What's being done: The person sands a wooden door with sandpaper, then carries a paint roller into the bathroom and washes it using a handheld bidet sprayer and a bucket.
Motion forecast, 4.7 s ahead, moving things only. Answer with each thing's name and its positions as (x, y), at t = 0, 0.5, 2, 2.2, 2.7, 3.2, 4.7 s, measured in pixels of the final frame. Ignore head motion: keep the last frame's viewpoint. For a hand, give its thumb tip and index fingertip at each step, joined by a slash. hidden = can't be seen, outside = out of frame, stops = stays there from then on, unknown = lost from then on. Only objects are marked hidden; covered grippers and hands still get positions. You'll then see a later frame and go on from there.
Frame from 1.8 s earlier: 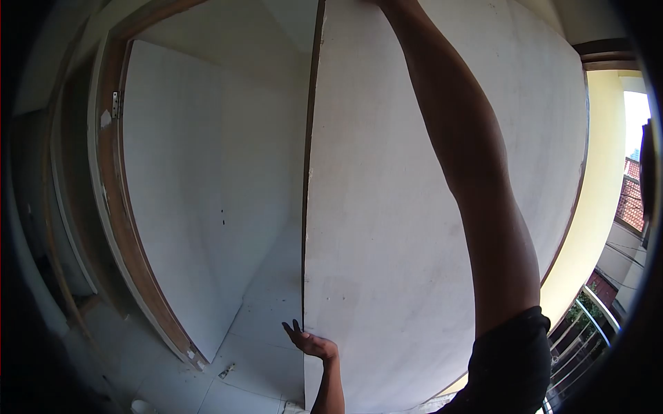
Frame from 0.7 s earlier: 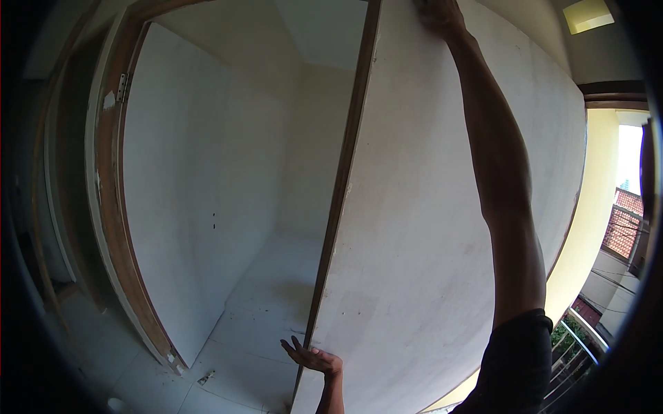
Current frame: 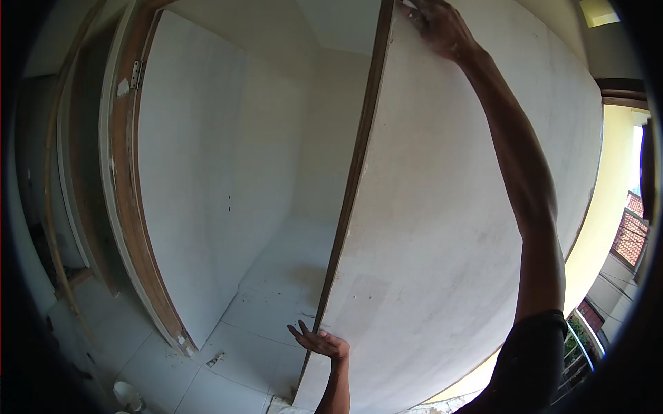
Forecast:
reddish-brown sandpaper: (410, 10) (382, 14) (364, 144) (324, 284) (371, 217) (389, 219) (363, 353)
left hand: (320, 332)/(300, 323) (320, 331)/(298, 324) outside outside unknown
right hand: (407, 25)/(394, 9) (399, 28)/(373, 24) (389, 184)/(372, 163) (350, 293)/(334, 281) (385, 249)/(374, 233) (388, 255)/(380, 239) (377, 350)/(364, 344)

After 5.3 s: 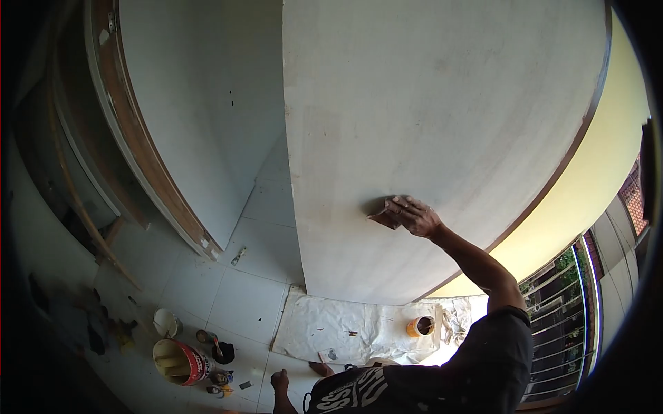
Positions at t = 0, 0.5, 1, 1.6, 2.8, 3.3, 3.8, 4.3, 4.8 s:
reddish-brown sandpaper: (385, 214) outside outside hidden hidden (512, 176) (575, 67) (569, 115) (491, 241)
left hand: (283, 370)/(285, 376) (280, 294)/(274, 291) (364, 185)/(340, 160) (359, 185)/(333, 163) (354, 187)/(323, 172) (395, 201)/(365, 189) (393, 228)/(370, 214) (305, 308)/(295, 307) (277, 333)/(269, 330)
right hand: (401, 202)/(390, 192) (451, 3)/outside outside outside unknown

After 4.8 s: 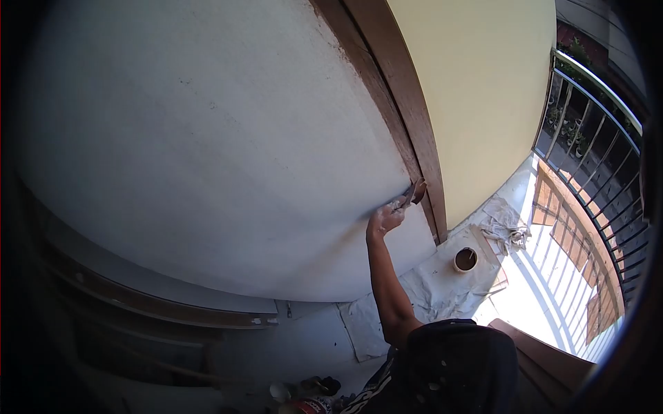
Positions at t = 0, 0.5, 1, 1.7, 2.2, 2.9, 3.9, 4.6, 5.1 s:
reddish-brown sandpaper: (416, 193) (421, 208) (342, 217) (117, 216) (71, 241) hidden (68, 235) (125, 221) (362, 330)
left hand: (315, 365)/(310, 365) (323, 381)/(318, 379) (343, 378)/(348, 381) (398, 399)/(406, 400) (414, 395)/(420, 395) (370, 390)/(378, 390) (364, 370)/(371, 371) (355, 387)/(361, 387) outside
right hand: (395, 195)/(402, 188) (403, 215)/(413, 208) (124, 130)/(107, 109) (115, 232)/(99, 235) (75, 214)/(67, 214) (32, 167)/(27, 164) (76, 227)/(69, 236) (131, 243)/(118, 250) (338, 347)/(331, 350)

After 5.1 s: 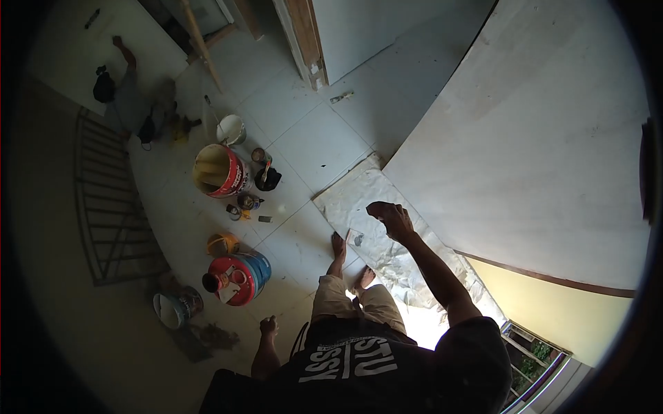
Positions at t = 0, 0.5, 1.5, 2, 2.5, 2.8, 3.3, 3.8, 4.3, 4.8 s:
reddish-brown sandpaper: (377, 210) (391, 264) (275, 221) (275, 221) hidden hidden hidden hidden hidden hidden
blue-grey paint roller: (215, 117) (215, 117) (215, 117) (215, 117) (215, 117) (215, 117) (222, 122) (223, 117) (225, 121) (185, 154)
left hand: (274, 317)/(275, 320) (304, 313)/(314, 322) (263, 277)/(263, 279) (243, 228)/(254, 239) (263, 151)/(271, 173) (276, 136)/(285, 156) (276, 128)/(291, 143) (283, 126)/(298, 143) (253, 128)/(262, 142) (181, 152)/(190, 145)
right hand: (383, 219)/(375, 212) (382, 270)/(389, 268) (278, 216)/(275, 203) (295, 138)/(304, 133) (220, 95)/(215, 97) (212, 104)/(205, 109) (217, 96)/(216, 99) (225, 80)/(224, 80) (254, 69)/(253, 65) (227, 109)/(215, 106)

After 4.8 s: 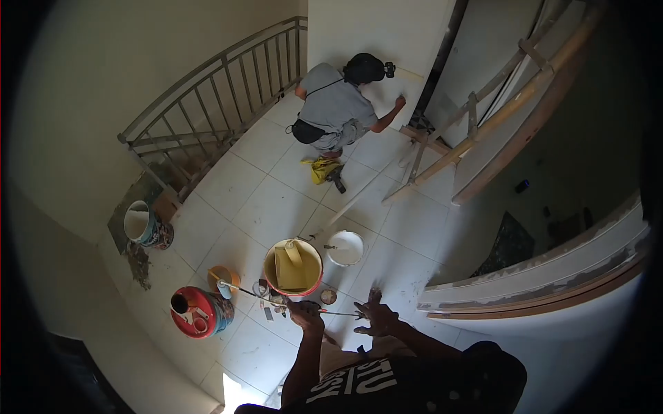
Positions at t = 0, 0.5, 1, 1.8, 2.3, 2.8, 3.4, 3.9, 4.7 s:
blue-grey paint roller: (285, 305) (387, 233) (468, 212) (448, 131) (432, 118) (414, 133) (428, 94) (432, 87) (436, 78)
bamboo ladder: (492, 109) (492, 109) (492, 109) (492, 109) (535, 65) (537, 67) (509, 114) (513, 110) (494, 86)
left hand: (285, 300)/(298, 311) (393, 233)/(395, 250) (481, 216)/(481, 227) (445, 141)/(445, 148) (432, 130)/(432, 137) (407, 149)/(408, 151) (424, 96)/(423, 101) (424, 89)/(422, 93) (430, 80)/(428, 84)
right hand: (357, 331)/(359, 305) (421, 272)/(426, 254) (462, 254)/(462, 252) (507, 122)/(520, 121) (526, 86)/(539, 87) (528, 82)/(538, 86) (531, 93)/(545, 102) (530, 88)/(548, 101) (470, 72)/(478, 76)

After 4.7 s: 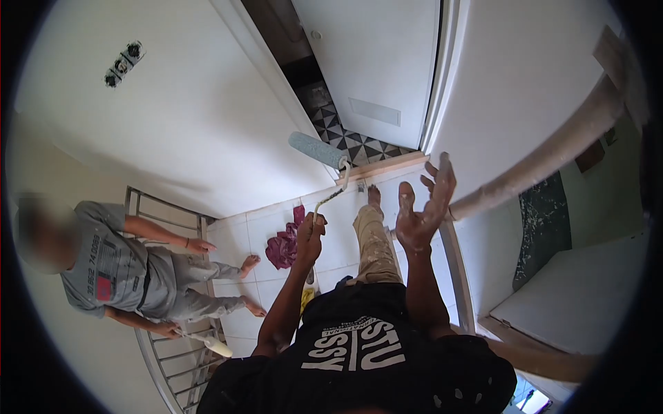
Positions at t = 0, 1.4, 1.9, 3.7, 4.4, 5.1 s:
blue-grey paint roller: (326, 199) (311, 56) (303, 40) (246, 106) (228, 137) (208, 147)
white door with vent: (378, 62) outside (384, 8) hidden hidden hidden
left hand: (320, 217)/(323, 226) (315, 59)/(324, 66) (308, 41)/(318, 46) (216, 110)/(218, 116) (212, 154)/(222, 157) (202, 150)/(207, 150)
right hand: (414, 184)/(444, 159) (394, 39)/(384, 41) (382, 48)/(378, 53) (275, 88)/(274, 86) (244, 113)/(245, 114) (169, 143)/(165, 141)

